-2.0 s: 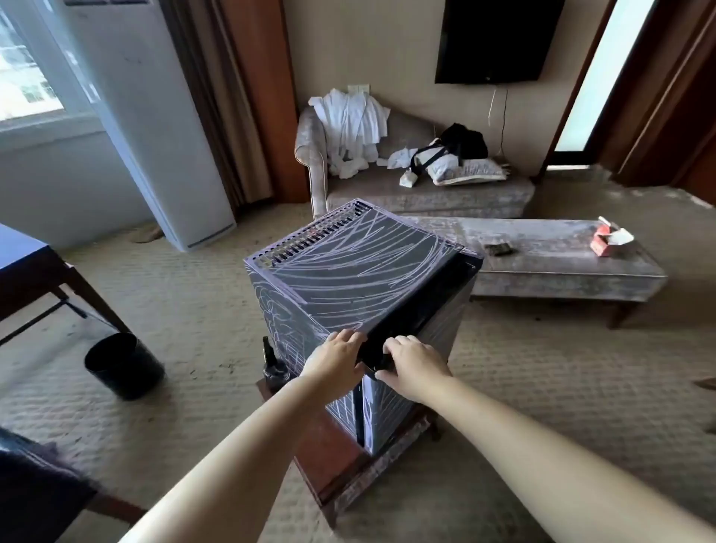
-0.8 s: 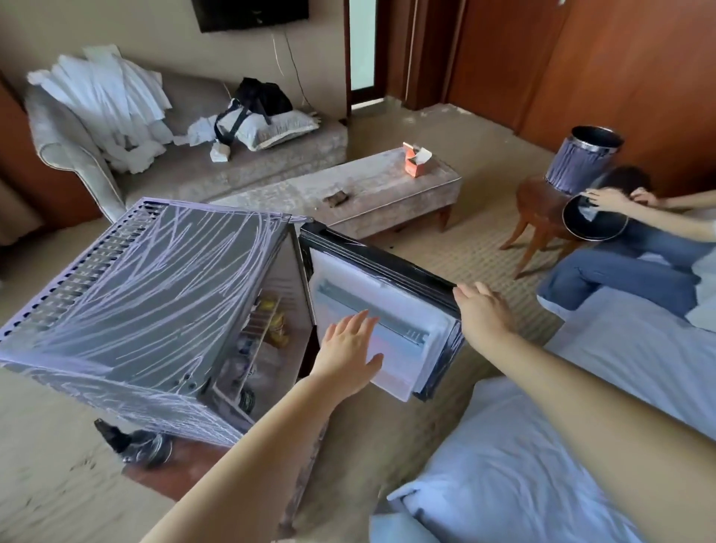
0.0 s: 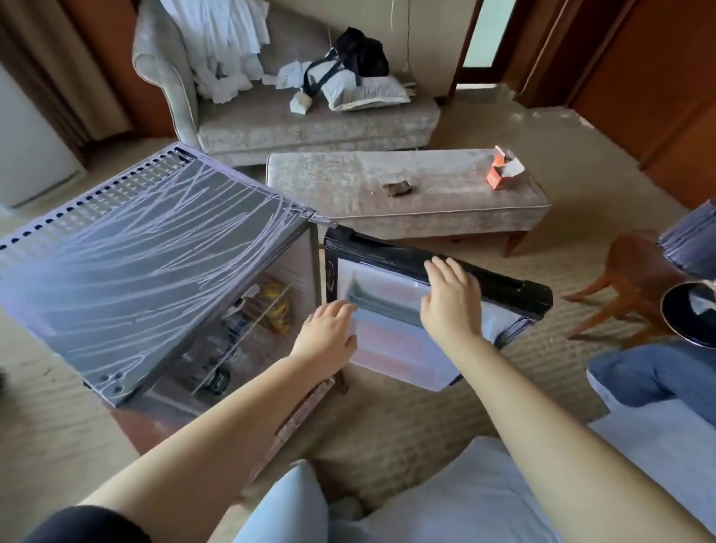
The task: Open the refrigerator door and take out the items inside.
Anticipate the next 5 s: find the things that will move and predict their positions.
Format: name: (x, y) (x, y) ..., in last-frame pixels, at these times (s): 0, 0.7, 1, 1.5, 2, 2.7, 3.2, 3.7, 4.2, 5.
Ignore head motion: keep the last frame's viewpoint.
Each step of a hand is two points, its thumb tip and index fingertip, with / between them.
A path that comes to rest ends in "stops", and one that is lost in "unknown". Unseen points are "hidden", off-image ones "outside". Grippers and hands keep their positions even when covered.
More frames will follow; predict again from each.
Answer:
mini fridge door: (420, 313) (403, 306) stops
crumpled white tissue: hidden hidden hidden (250, 326) (239, 303) (273, 334) (259, 442) (192, 521) outside outside
left hand: (352, 331)/(355, 300) (265, 348)/(255, 326) (260, 362)/(249, 343) (286, 438)/(268, 422) (249, 333)/(247, 317) (249, 347)/(240, 333) (233, 450)/(230, 443) outside outside outside
right hand: (431, 296)/(431, 266) (324, 339)/(317, 331) (309, 343)/(301, 334) (309, 390)/(299, 379) (265, 311)/(254, 307) (287, 318)/(277, 321) (263, 413)/(242, 408) (194, 493)/(195, 498) outside outside

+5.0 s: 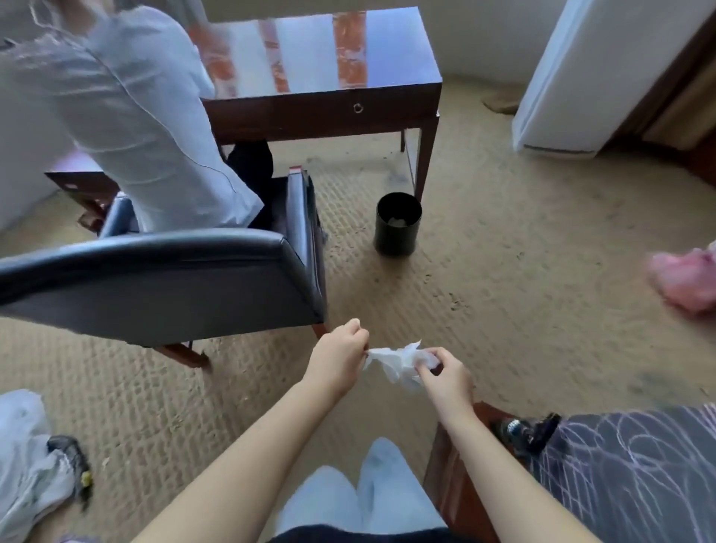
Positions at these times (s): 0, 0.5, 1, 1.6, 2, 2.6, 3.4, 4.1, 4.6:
crumpled white tissue: (401, 362) (419, 224) (419, 175) (402, 197) (393, 192) (406, 136) hidden hidden hidden
left hand: (356, 354)/(355, 352) (394, 208)/(393, 210) (388, 168)/(390, 169) (382, 194)/(383, 193) (393, 199)/(398, 194) (401, 128)/(406, 130) (577, 175)/(584, 185) outside outside
right hand: (418, 363)/(416, 362) (429, 231)/(427, 223) (433, 181)/(430, 179) (413, 205)/(411, 203) (414, 212)/(413, 213) (420, 141)/(421, 144) (556, 246)/(561, 243) outside outside

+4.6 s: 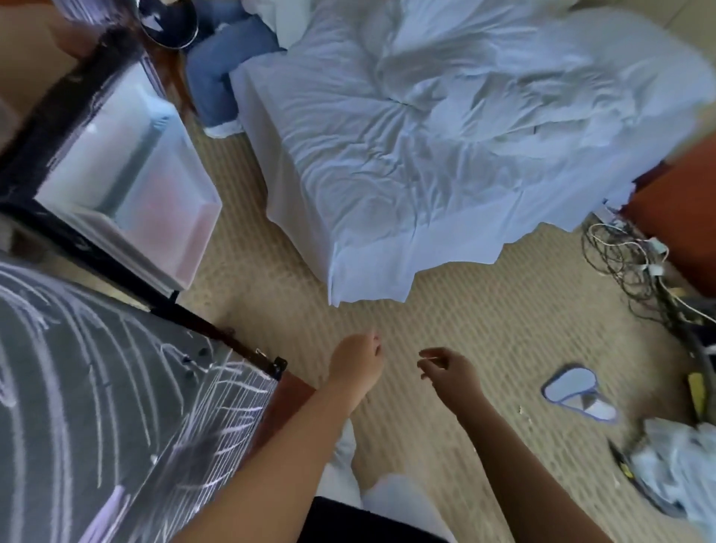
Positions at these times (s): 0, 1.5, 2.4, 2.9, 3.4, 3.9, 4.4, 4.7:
clear drinking glass: hidden hidden (193, 359) (193, 359) (181, 370) (171, 376) (266, 276) (291, 268)
left hand: (375, 342)/(375, 342) (184, 300)/(172, 315) (252, 301)/(241, 317) (268, 265)/(256, 281) (294, 344)/(291, 362) (294, 354)/(291, 371) (269, 264)/(259, 294) (292, 258)/(282, 275)
right hand: (423, 364)/(418, 358) (217, 269)/(207, 266) (224, 287)/(222, 291) (225, 246)/(220, 250) (216, 367)/(150, 388) (199, 385)/(142, 391) (284, 279)/(251, 287) (313, 265)/(280, 280)

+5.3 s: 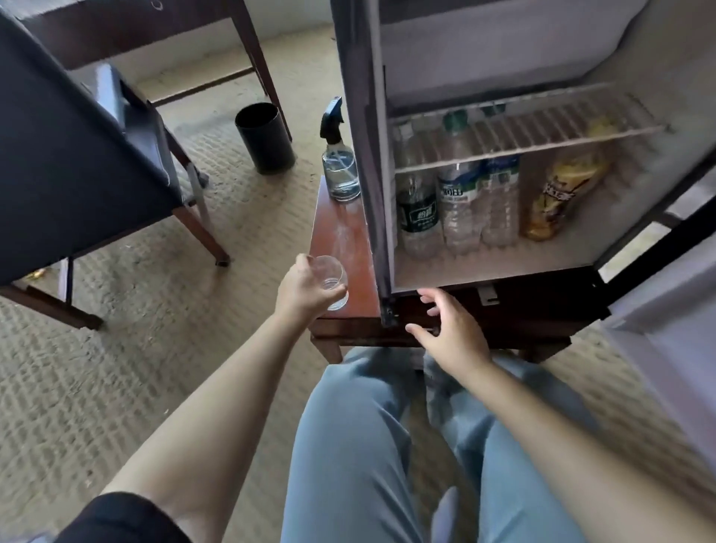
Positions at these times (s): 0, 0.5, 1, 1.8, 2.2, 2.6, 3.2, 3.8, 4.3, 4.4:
yellow iced tea bottle: (565, 187) (565, 187) (567, 187) (560, 273) (384, 328) (259, 207) (324, 203) (328, 211) stops
green-capped water bottle: (500, 181) (500, 181) (500, 181) (500, 181) (500, 181) (500, 181) (501, 173) (519, 203) (466, 292) (422, 294)
left hand: (344, 286)/(315, 266) (350, 282)/(316, 254) (481, 274)/(476, 260) (483, 328)/(493, 309) (399, 356)/(366, 326) (281, 221)/(244, 200) (343, 213)/(317, 200) (324, 230)/(294, 213) (379, 318)/(366, 291) (381, 329)/(366, 289)
right hand: (407, 326)/(419, 292) (448, 271)/(462, 250) (570, 202)/(613, 189) (532, 265)/(575, 256) (359, 348)/(391, 284) (450, 254)/(464, 250) (480, 210)/(514, 180) (488, 210)/(507, 209) (443, 315)/(462, 308) (395, 323)/(417, 304)

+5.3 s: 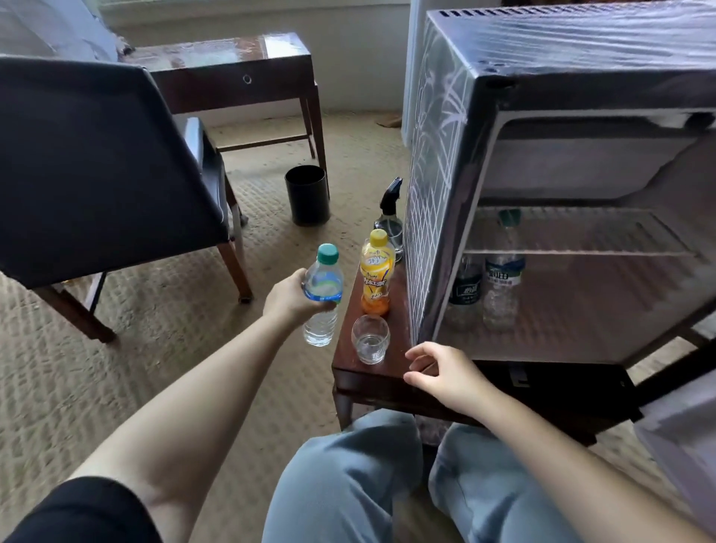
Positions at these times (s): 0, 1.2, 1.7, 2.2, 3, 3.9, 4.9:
green-capped water bottle: (322, 296) (361, 286) stops
green-capped water bottle: (505, 272) (503, 269) (521, 310) (449, 389) (345, 209) (374, 228) (373, 227)
white-capped bottle with dark green label: (465, 284) (465, 284) (465, 284) (465, 284) (465, 284) (473, 283) (450, 413)
left hand: (338, 305)/(318, 287) (349, 317)/(333, 307) (374, 338)/(367, 330) (470, 404)/(448, 349) (359, 213)/(336, 191) (383, 235)/(364, 213) (358, 378)/(350, 363)
right hand: (404, 378)/(406, 359) (477, 294)/(507, 275) (497, 322)/(516, 310) (427, 410)/(441, 364) (468, 311)/(489, 292) (448, 297)/(470, 279) (419, 432)/(452, 403)

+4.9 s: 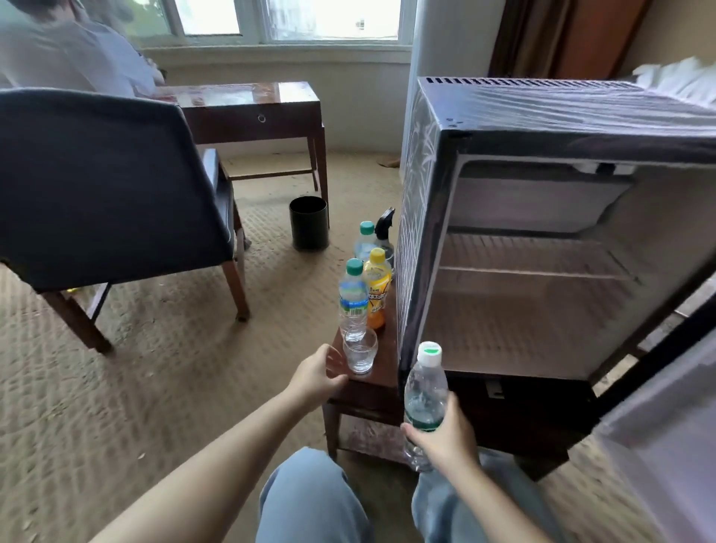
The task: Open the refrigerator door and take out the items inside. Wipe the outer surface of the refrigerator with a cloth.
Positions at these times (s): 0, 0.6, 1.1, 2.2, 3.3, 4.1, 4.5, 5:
mini fridge door: (669, 431) (669, 431) (669, 431) (669, 431) (669, 431) outside outside (610, 417)
clear drinking glass: (360, 352) (360, 352) (362, 348) (378, 333) (378, 333) (378, 333) hidden hidden
white-capped bottle with dark green label: (425, 405) (403, 399) (410, 400) (383, 389) (352, 325) (355, 371) (355, 371) hidden
left hand: (346, 378)/(340, 364) (352, 401)/(339, 376) (360, 377)/(350, 358) (391, 406)/(378, 370) (358, 355)/(338, 343) outside outside outside
right hand: (399, 427)/(429, 401) (380, 424)/(407, 396) (388, 425)/(415, 403) (366, 412)/(383, 386) (429, 435)/(437, 415) outside outside unknown

